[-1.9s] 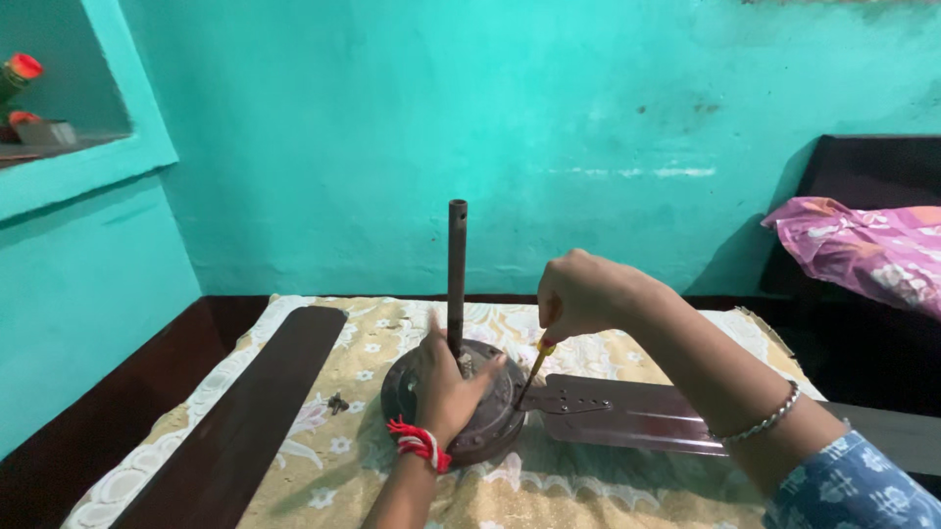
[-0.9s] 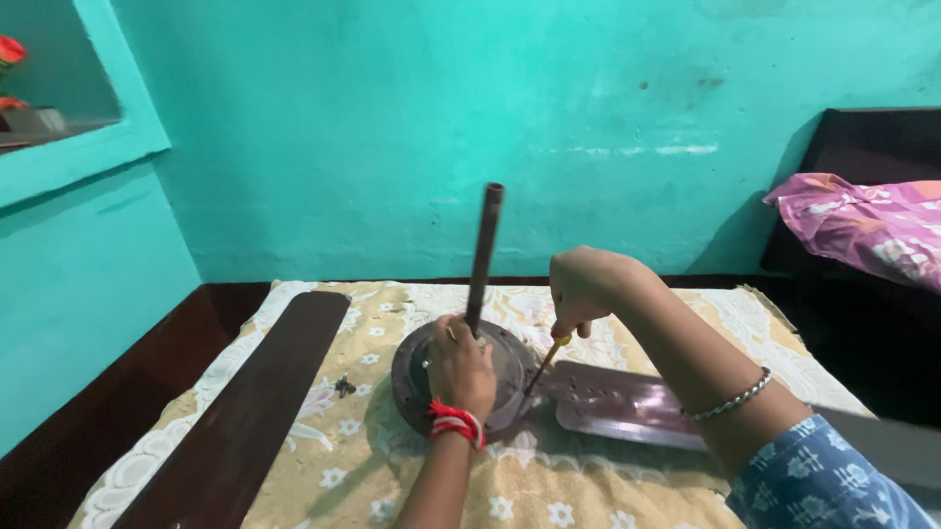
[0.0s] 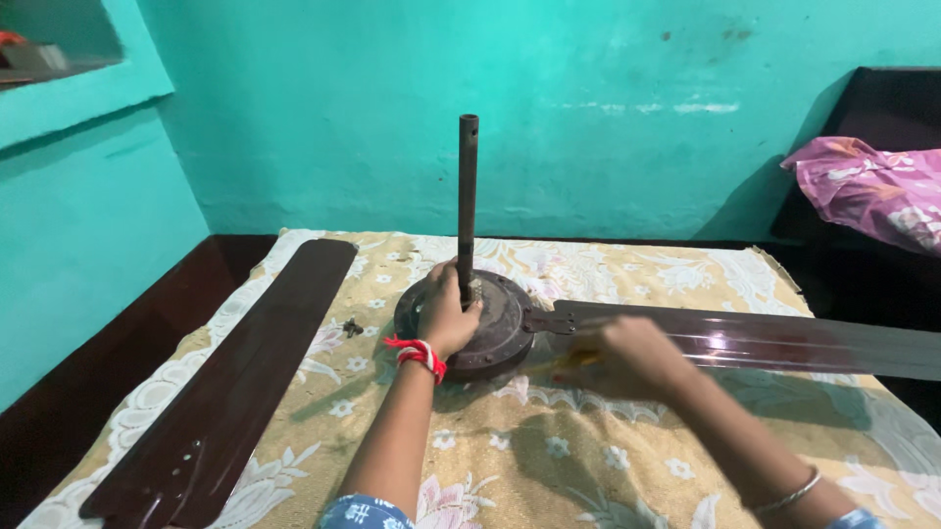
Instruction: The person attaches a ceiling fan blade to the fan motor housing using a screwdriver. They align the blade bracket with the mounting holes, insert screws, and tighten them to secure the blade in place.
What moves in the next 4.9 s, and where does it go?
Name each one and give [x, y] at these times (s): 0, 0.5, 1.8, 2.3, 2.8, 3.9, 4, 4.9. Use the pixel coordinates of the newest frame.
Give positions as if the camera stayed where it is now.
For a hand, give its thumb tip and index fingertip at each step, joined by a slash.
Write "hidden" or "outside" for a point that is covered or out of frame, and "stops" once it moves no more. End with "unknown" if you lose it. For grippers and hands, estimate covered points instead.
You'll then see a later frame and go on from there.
yellow-handled screwdriver: [562, 363] [512, 392] [523, 391] stops
left hand: [479, 302]/[460, 264] [485, 305]/[456, 265] [397, 311]/[400, 304] [409, 312]/[410, 307] [406, 312]/[401, 309] [412, 308]/[410, 331] [404, 311]/[400, 322] [418, 312]/[421, 334]
right hand: [560, 375]/[565, 367] [527, 402]/[527, 378] [543, 330]/[531, 317] [549, 325]/[543, 313] [584, 316]/[579, 322] [552, 321]/[544, 327] [548, 326]/[539, 346] [550, 322]/[543, 330]

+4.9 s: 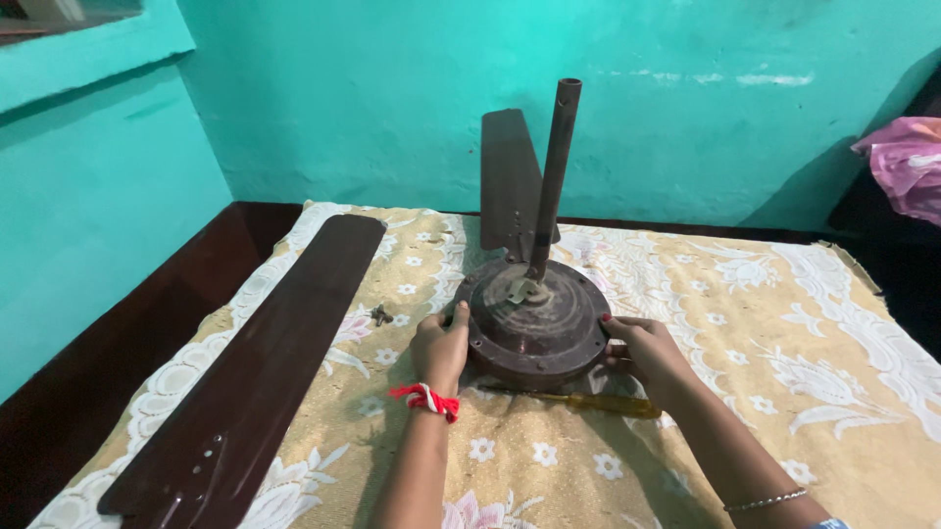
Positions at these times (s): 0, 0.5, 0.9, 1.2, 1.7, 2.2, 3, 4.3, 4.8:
left hand: [463, 303]/[464, 327] [465, 298]/[472, 324] [466, 300]/[465, 317] [469, 302]/[466, 334] [447, 304]/[422, 295] [387, 321]/[339, 294] [377, 321]/[370, 304] [330, 351]/[236, 324] [325, 363]/[234, 336]
right hand: [607, 321]/[596, 328] [612, 305]/[600, 315] [615, 303]/[601, 311] [619, 305]/[604, 320] [591, 323]/[613, 285] [432, 336]/[422, 303] [390, 351]/[390, 310] [395, 340]/[395, 311] [396, 344]/[390, 306]

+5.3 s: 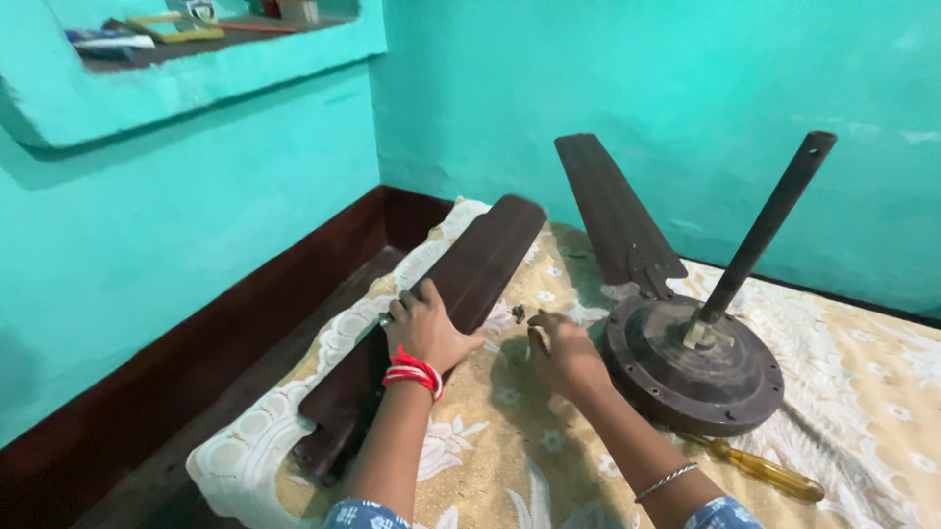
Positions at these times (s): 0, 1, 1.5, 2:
dark brown fan blade: [438, 309] outside outside outside
left hand: [483, 338]/[421, 283] [777, 336]/[706, 194] outside outside
right hand: [532, 334]/[536, 317] [805, 254]/[804, 274] outside outside

